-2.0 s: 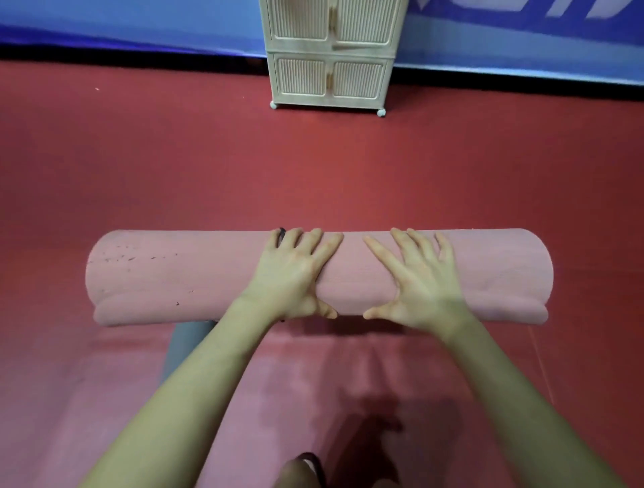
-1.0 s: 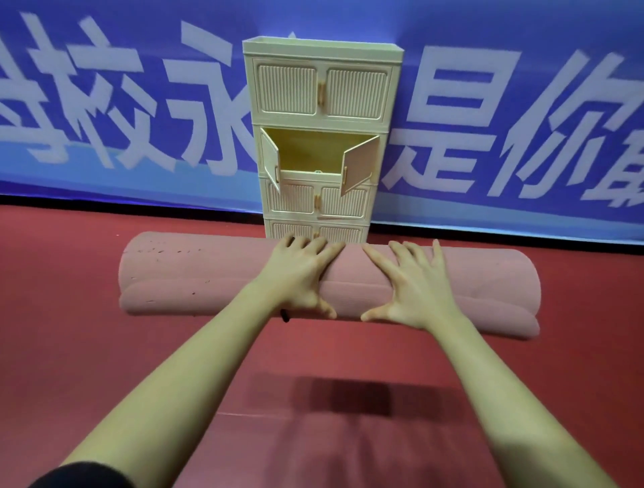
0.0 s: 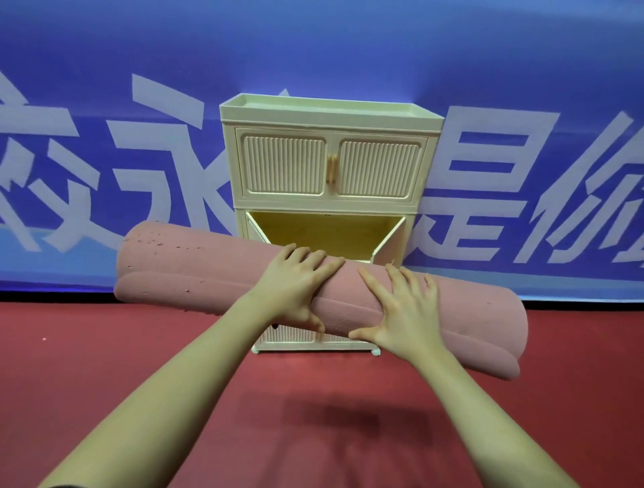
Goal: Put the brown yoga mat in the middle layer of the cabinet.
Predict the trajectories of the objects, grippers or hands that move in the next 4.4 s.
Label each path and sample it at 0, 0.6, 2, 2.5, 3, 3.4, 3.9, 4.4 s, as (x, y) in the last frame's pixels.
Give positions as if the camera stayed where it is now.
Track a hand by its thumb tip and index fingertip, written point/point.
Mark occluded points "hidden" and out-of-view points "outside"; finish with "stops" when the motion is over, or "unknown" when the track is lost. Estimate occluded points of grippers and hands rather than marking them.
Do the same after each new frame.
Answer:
pinkish-brown rolled yoga mat: (322, 295) (324, 205) (388, 265) (363, 278) (331, 266) (322, 247) (328, 244) (329, 243)
left hand: (320, 340)/(336, 263) (317, 228)/(334, 188) (379, 284)/(404, 264) (350, 292)/(377, 281) (314, 271)/(342, 255) (310, 261)/(327, 238) (319, 262)/(325, 235) (332, 252)/(329, 233)
right hand: (350, 342)/(365, 275) (333, 237)/(351, 201) (388, 295)/(418, 272) (360, 307)/(390, 290) (320, 280)/(345, 270) (321, 263)/(336, 244) (332, 258)/(341, 241) (332, 250)/(339, 237)

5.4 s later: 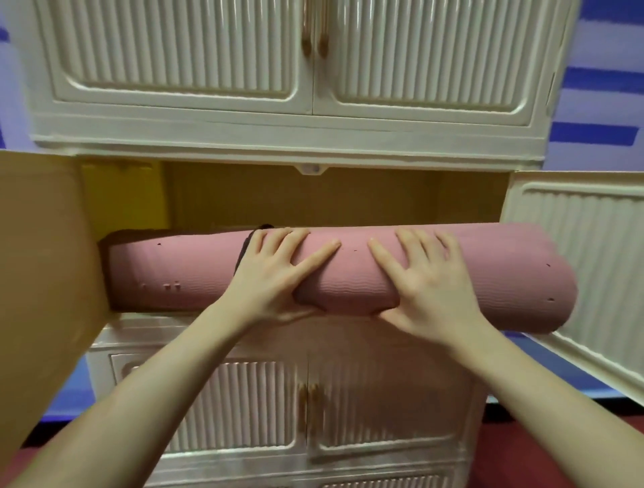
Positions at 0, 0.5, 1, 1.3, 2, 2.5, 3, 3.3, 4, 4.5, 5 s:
pinkish-brown rolled yoga mat: (337, 272) (317, 253) (312, 272) (307, 273) (303, 275) (303, 244) stops
grey-green rolled yoga mat: hidden hidden hidden hidden hidden hidden hidden hidden outside outside (52, 28)
left hand: (324, 305)/(330, 235) (322, 284)/(332, 220) (331, 288)/(338, 237) (326, 293)/(332, 244) (333, 285)/(327, 255) (339, 291)/(326, 272) (334, 185)/(319, 169) (201, 91)/(205, 138) (29, 153)/(97, 148) (114, 178)/(156, 164) (188, 150)/(204, 144)
right hand: (385, 313)/(381, 239) (376, 289)/(368, 220) (372, 287)/(381, 251) (374, 284)/(388, 243) (361, 279)/(372, 250) (370, 282)/(377, 262) (401, 204)/(405, 200) (311, 65)/(329, 119) (17, 141)/(86, 177) (199, 241)/(225, 183) (290, 190)/(295, 163)

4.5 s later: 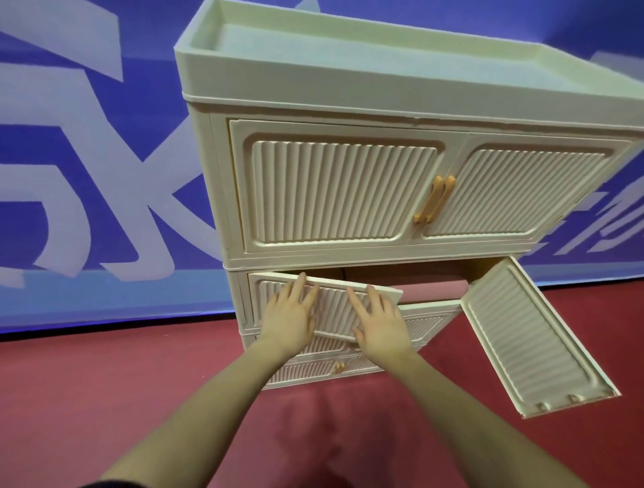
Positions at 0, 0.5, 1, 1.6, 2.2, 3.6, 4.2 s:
grey-green rolled yoga mat: (216, 327) (313, 296) (513, 291) (513, 291) hidden hidden hidden
left hand: (313, 318)/(314, 287) (346, 297)/(339, 269) (511, 308)/(485, 288) (519, 313)/(487, 286) (396, 331)/(400, 289) (425, 249)/(427, 195) (509, 212)/(497, 157)
right hand: (358, 346)/(355, 298) (391, 302)/(389, 272) (538, 294)/(525, 280) (507, 296)/(497, 281) (436, 311)/(448, 275) (437, 230)/(444, 194) (533, 208)/(546, 153)

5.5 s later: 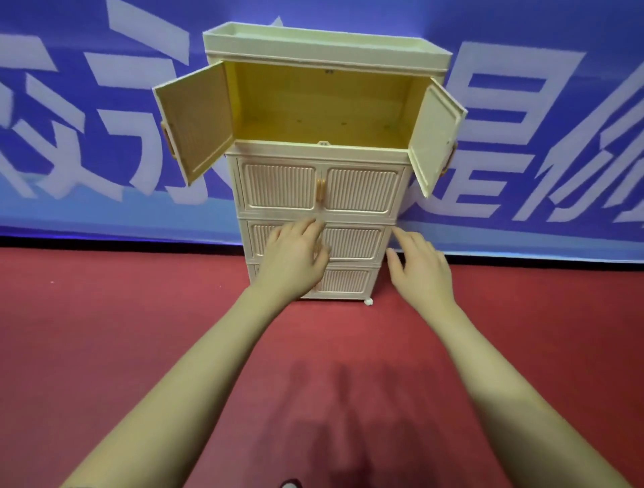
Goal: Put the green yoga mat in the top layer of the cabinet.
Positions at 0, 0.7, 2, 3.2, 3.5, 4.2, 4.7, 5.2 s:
left hand: (326, 245)/(319, 229) outside unknown
right hand: (390, 250)/(394, 227) outside outside outside outside outside outside outside

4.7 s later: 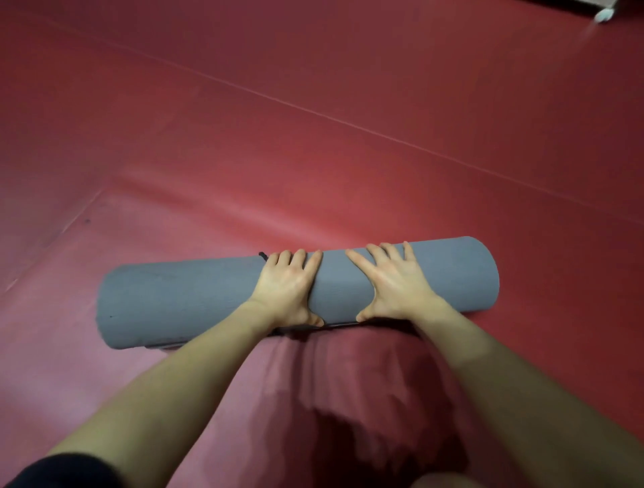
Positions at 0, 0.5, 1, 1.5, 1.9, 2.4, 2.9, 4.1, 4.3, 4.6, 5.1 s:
left hand: (325, 324)/(318, 249) (324, 279)/(328, 38) unknown
right hand: (356, 320)/(348, 248) (512, 289)/(511, 42) unknown

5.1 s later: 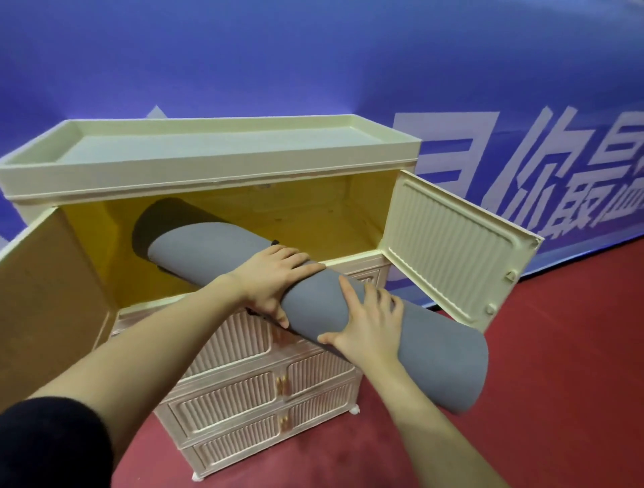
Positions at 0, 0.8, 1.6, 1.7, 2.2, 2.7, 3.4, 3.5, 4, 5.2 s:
left hand: (294, 329)/(320, 264) (272, 283)/(272, 235) (268, 291)/(285, 230) (267, 288)/(284, 230) (263, 261)/(276, 223) (274, 255)/(272, 217) (275, 268)/(276, 233) (276, 266)/(276, 235) (275, 245)/(265, 219) (156, 328)/(169, 271)
right hand: (318, 341)/(346, 283) (295, 280)/(300, 230) (318, 292)/(312, 230) (319, 290)/(312, 229) (316, 272)/(302, 217) (308, 260)/(302, 215) (304, 257)/(309, 225) (301, 256)/(306, 224) (305, 241)/(304, 216) (188, 390)/(186, 319)

